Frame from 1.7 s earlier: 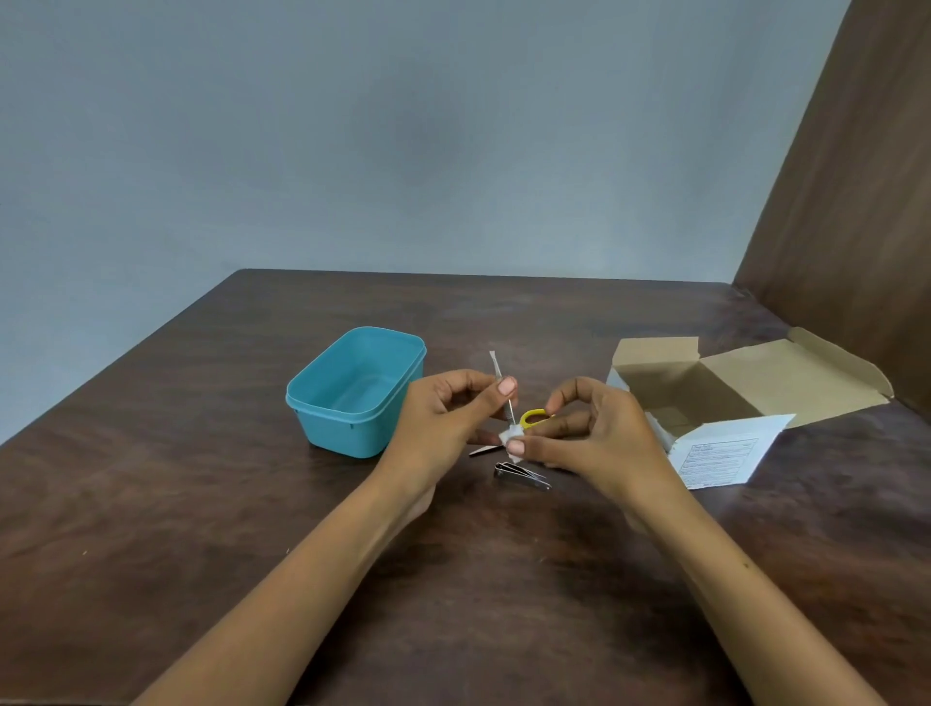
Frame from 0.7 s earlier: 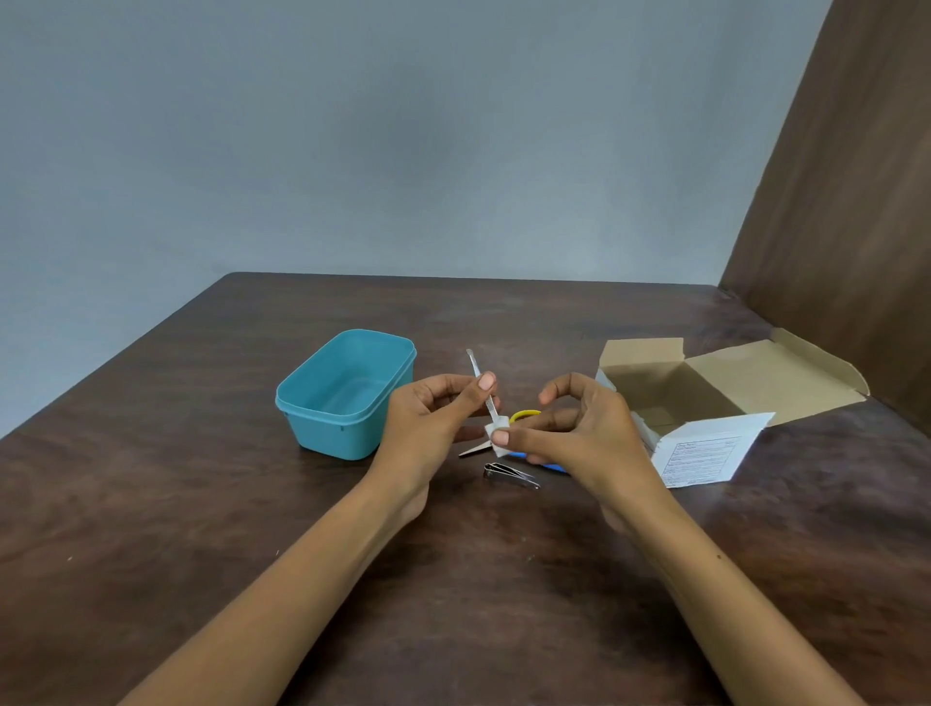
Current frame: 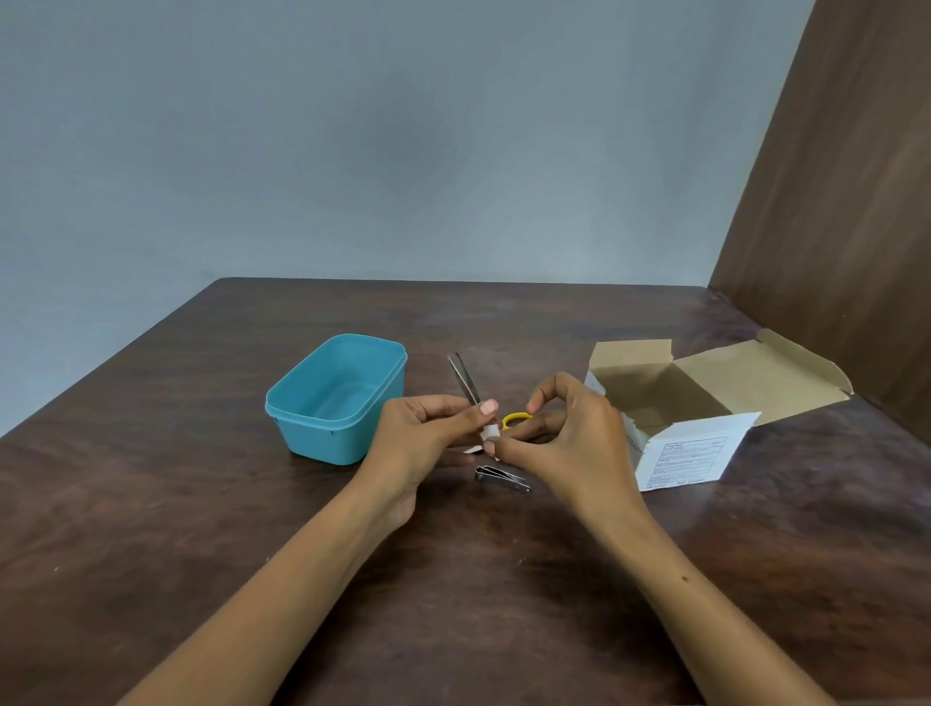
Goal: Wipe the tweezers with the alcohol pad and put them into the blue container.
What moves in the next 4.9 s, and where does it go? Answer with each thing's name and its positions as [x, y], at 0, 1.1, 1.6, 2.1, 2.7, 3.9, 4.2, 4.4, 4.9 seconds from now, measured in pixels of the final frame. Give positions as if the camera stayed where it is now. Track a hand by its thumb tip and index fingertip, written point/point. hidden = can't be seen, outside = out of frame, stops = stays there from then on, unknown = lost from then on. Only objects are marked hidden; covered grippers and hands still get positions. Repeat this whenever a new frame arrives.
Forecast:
metal tweezers: [471, 393] [472, 399] [486, 389] [499, 389] [504, 387] [518, 387] [526, 388] [521, 386] [520, 393]
white alcohol pad: [490, 435] [538, 378] [512, 397] [517, 395] [523, 382] [519, 390] [540, 372] [520, 389] [556, 360]
left hand: [496, 400]/[498, 413] [481, 403]/[493, 399] [482, 395]/[502, 419] [483, 399]/[504, 411] [494, 395]/[505, 403] [501, 415]/[507, 418] [504, 411]/[508, 432] stops
right hand: [490, 443]/[528, 415] [543, 390]/[534, 366] [520, 402]/[525, 391] [524, 398]/[532, 380] [519, 397]/[543, 366] [510, 404]/[564, 372] [533, 384]/[584, 354] [511, 405]/[562, 371] [544, 372]/[600, 349]

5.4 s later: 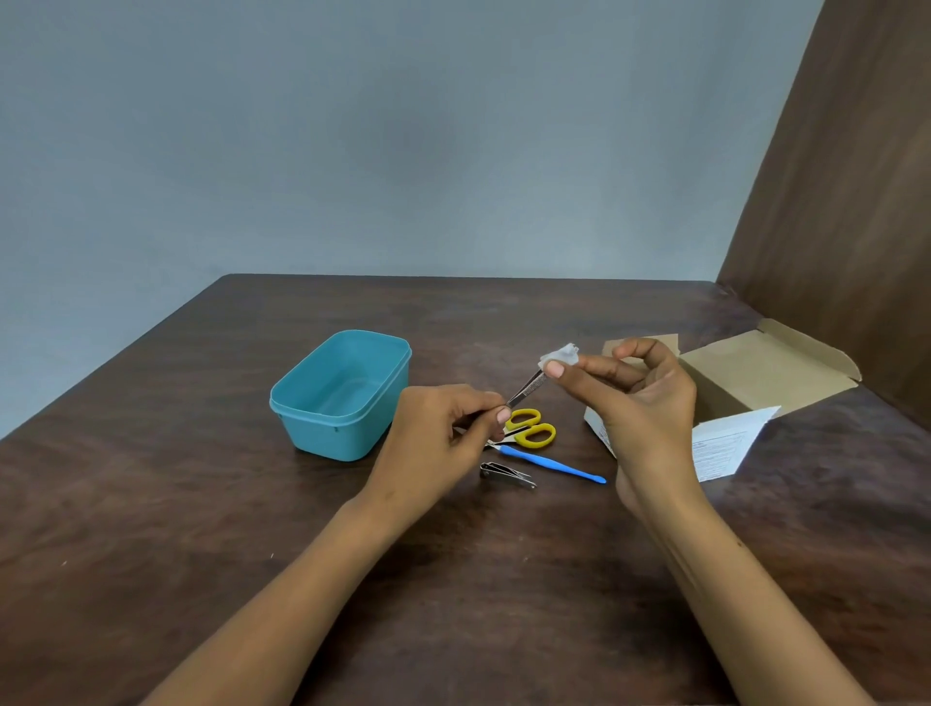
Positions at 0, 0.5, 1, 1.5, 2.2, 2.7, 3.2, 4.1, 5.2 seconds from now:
metal tweezers: [524, 390] [525, 383] [523, 378] [519, 368] [524, 382] [517, 382] [519, 384] [323, 363] [355, 395]
white alcohol pad: [560, 357] [571, 348] [577, 341] [553, 357] [563, 346] [554, 356] [579, 347] [480, 396] [489, 400]
left hand: [506, 404]/[514, 417] [499, 399]/[505, 416] [493, 396]/[503, 405] [485, 395]/[500, 394] [502, 405]/[500, 422] [490, 407]/[495, 416] [493, 408]/[499, 415] [314, 368]/[307, 370] [354, 365]/[345, 357]
right hand: [547, 366]/[611, 346] [562, 351]/[629, 337] [576, 345]/[627, 340] [551, 364]/[581, 344] [563, 356]/[583, 332] [556, 363]/[572, 348] [579, 349]/[628, 336] [475, 394]/[490, 387] [487, 400]/[498, 394]

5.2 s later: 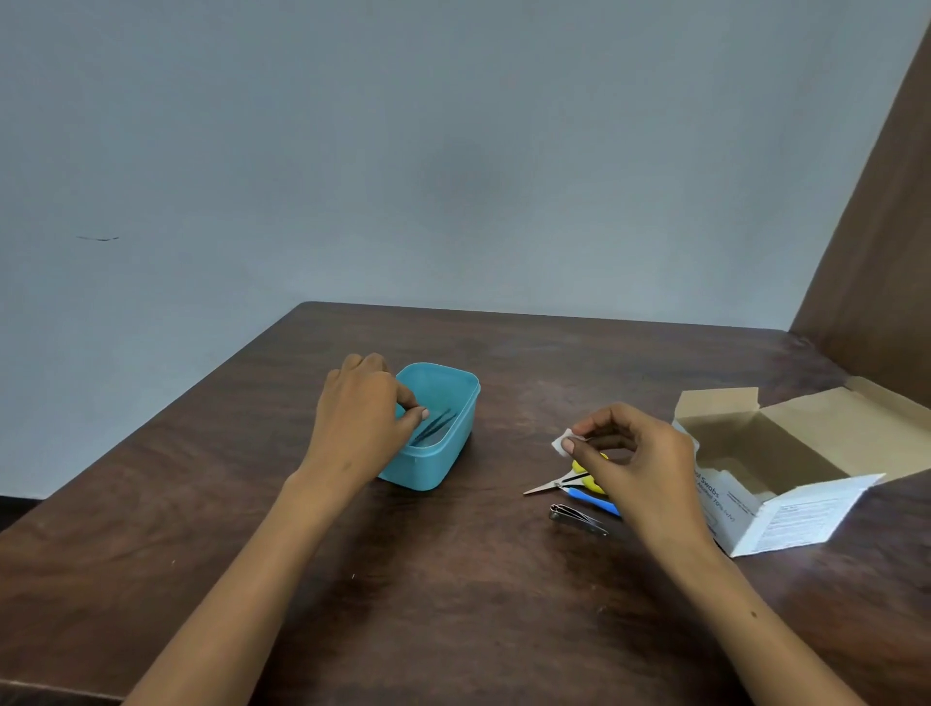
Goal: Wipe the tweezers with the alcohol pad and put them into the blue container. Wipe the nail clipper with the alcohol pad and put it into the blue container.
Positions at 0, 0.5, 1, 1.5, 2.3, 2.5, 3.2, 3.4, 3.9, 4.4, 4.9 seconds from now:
white alcohol pad: [563, 443] [596, 422] [602, 435] [604, 437] [610, 428] [588, 444] [590, 446] [587, 445] [598, 452] [591, 453] [590, 449]
metal nail clipper: [577, 518] [577, 518] [582, 516] [569, 482] [580, 462] [579, 475] [572, 446] stops
left hand: [431, 398]/[422, 389] [516, 407]/[511, 401] [591, 517]/[586, 490] [576, 491]/[572, 476] [569, 465]/[580, 455] [573, 470]/[578, 453] [573, 458]/[551, 434] [576, 452]/[558, 437] [567, 447]/[558, 430] [575, 449]/[564, 430] [568, 435]/[560, 431]
right hand: [560, 442]/[572, 437] [594, 419]/[609, 417] [601, 430]/[615, 432] [607, 435]/[617, 433] [611, 427]/[630, 409] [595, 443]/[603, 434] [584, 451]/[606, 432] [578, 449]/[602, 431] [592, 449]/[629, 434] [589, 456]/[629, 440] [591, 445]/[633, 436]

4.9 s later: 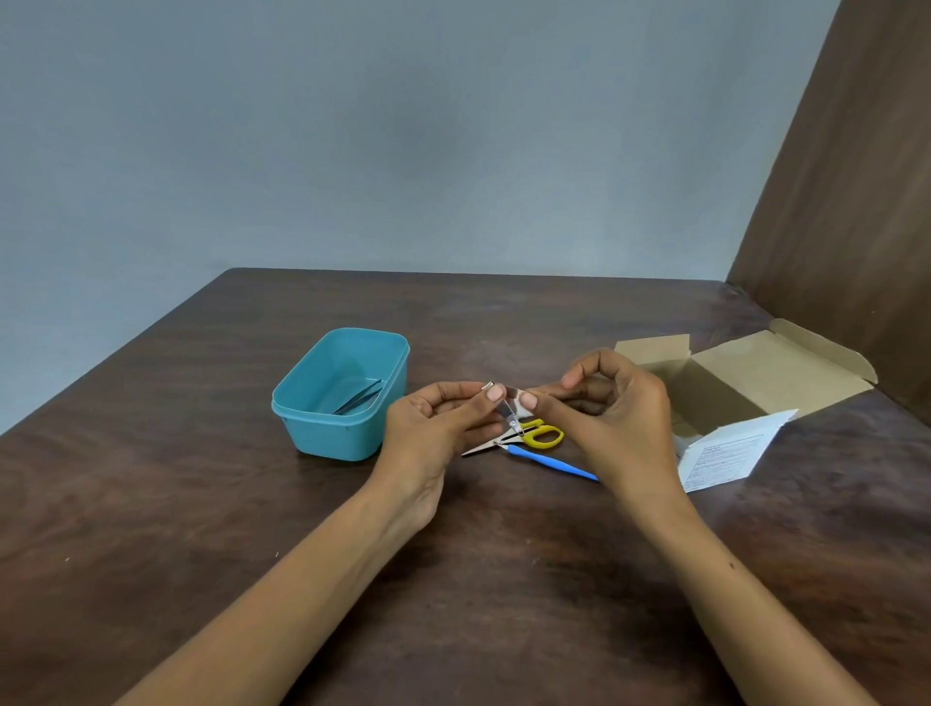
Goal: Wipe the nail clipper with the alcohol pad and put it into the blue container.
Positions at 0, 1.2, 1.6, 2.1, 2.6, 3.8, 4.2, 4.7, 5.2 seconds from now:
white alcohol pad: [522, 405] [506, 396] [503, 405] [504, 403] [498, 399] [503, 403] [508, 417] [525, 380] [503, 408]
metal nail clipper: [506, 405] [510, 419] [507, 416] [500, 412] [496, 416] [498, 411] [497, 403] [486, 393] [496, 409]
left hand: [501, 392]/[493, 389] [503, 405]/[519, 396] [501, 396]/[510, 393] [496, 392]/[498, 386] [493, 392]/[492, 375] [492, 388]/[501, 384] [485, 382]/[492, 381] [490, 380]/[495, 377] [499, 388]/[512, 394]
right hand: [523, 401]/[564, 389] [516, 403]/[515, 398] [512, 408]/[511, 405] [513, 402]/[514, 398] [505, 403]/[507, 400] [509, 408]/[505, 402] [498, 424]/[506, 412] [530, 384]/[542, 370] [508, 407]/[516, 403]

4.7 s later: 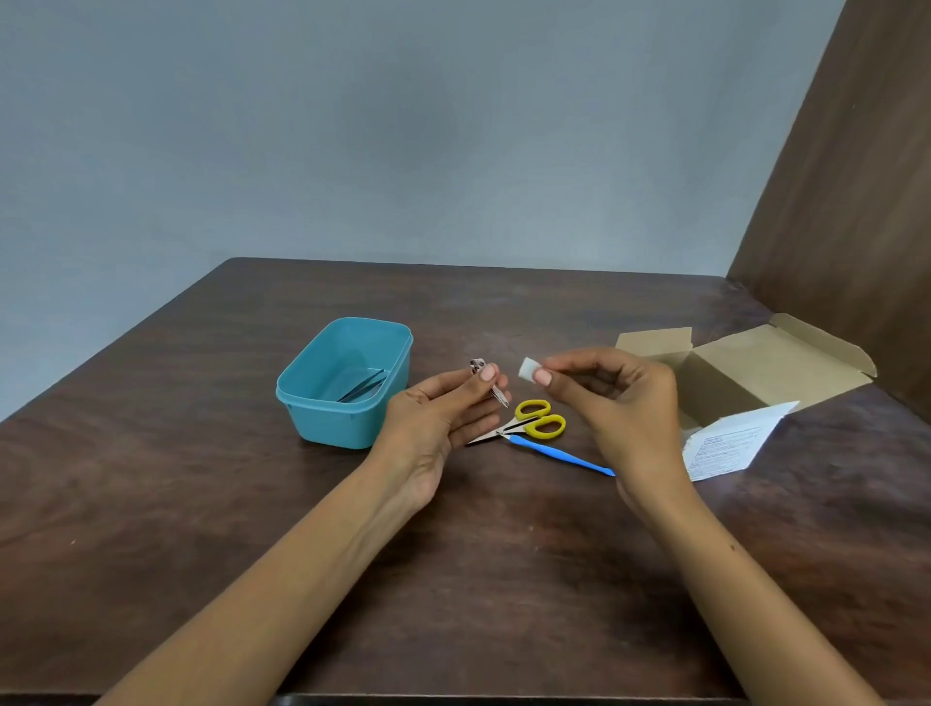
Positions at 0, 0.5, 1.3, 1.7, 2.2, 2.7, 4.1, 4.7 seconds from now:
white alcohol pad: [529, 370] [508, 397] [514, 376] [512, 377] [508, 377] [507, 380] [530, 363] [514, 375]
metal nail clipper: [490, 383] [500, 399] [507, 370] [507, 370] [501, 361] [499, 369] [516, 390] [511, 404]
left hand: [494, 370]/[499, 367] [503, 378]/[516, 384] [506, 381]/[526, 373] [504, 376]/[522, 370] [502, 376]/[520, 367] [497, 373]/[511, 370] [509, 395]/[520, 388] [522, 411]/[517, 387]
right hand: [535, 374]/[546, 360] [512, 396]/[521, 392] [527, 377]/[537, 378] [524, 380]/[538, 382] [519, 380]/[531, 385] [529, 387]/[529, 389] [540, 370]/[569, 370] [515, 377]/[536, 378]

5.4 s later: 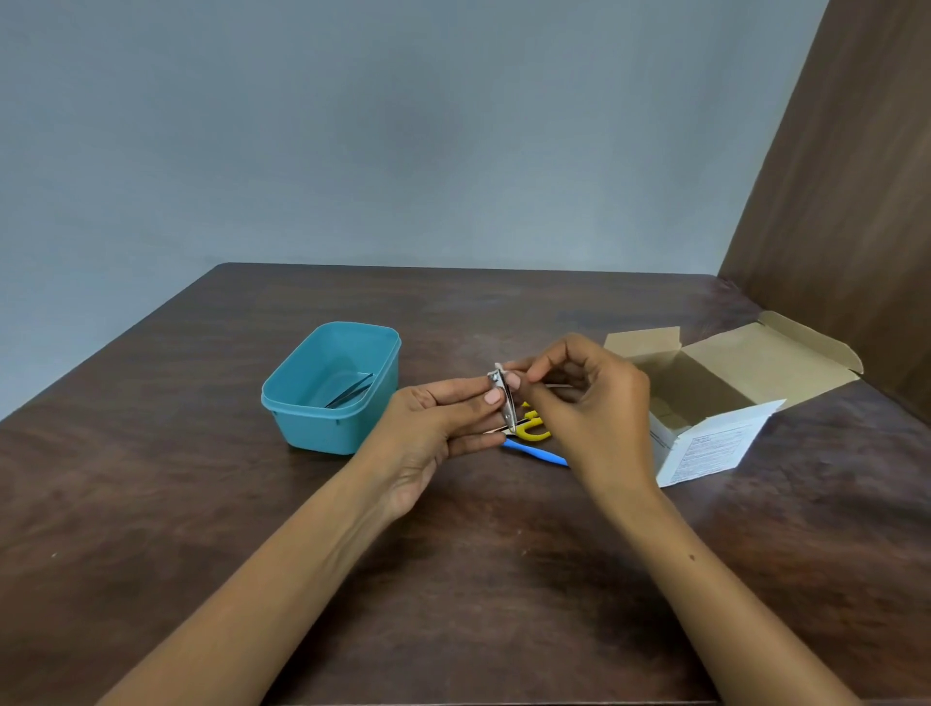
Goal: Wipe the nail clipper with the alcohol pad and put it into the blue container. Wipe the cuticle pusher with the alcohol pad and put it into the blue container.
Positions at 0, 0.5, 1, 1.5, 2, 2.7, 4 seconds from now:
white alcohol pad: [502, 373] [492, 380] [494, 373] [491, 388] [487, 413] [487, 371] [523, 371]
metal nail clipper: [506, 399] [493, 395] [490, 387] [483, 385] [482, 381] [347, 345] [353, 387]
left hand: [496, 399]/[507, 383] [490, 392]/[501, 382] [490, 386]/[498, 374] [479, 386]/[484, 376] [480, 379]/[481, 372] [361, 352]/[326, 337] [493, 392]/[489, 392]
right hand: [513, 376]/[528, 379] [509, 380]/[524, 385] [510, 375]/[529, 380] [502, 387]/[521, 391] [499, 413]/[528, 417] [492, 368]/[518, 375] [527, 368]/[544, 372]

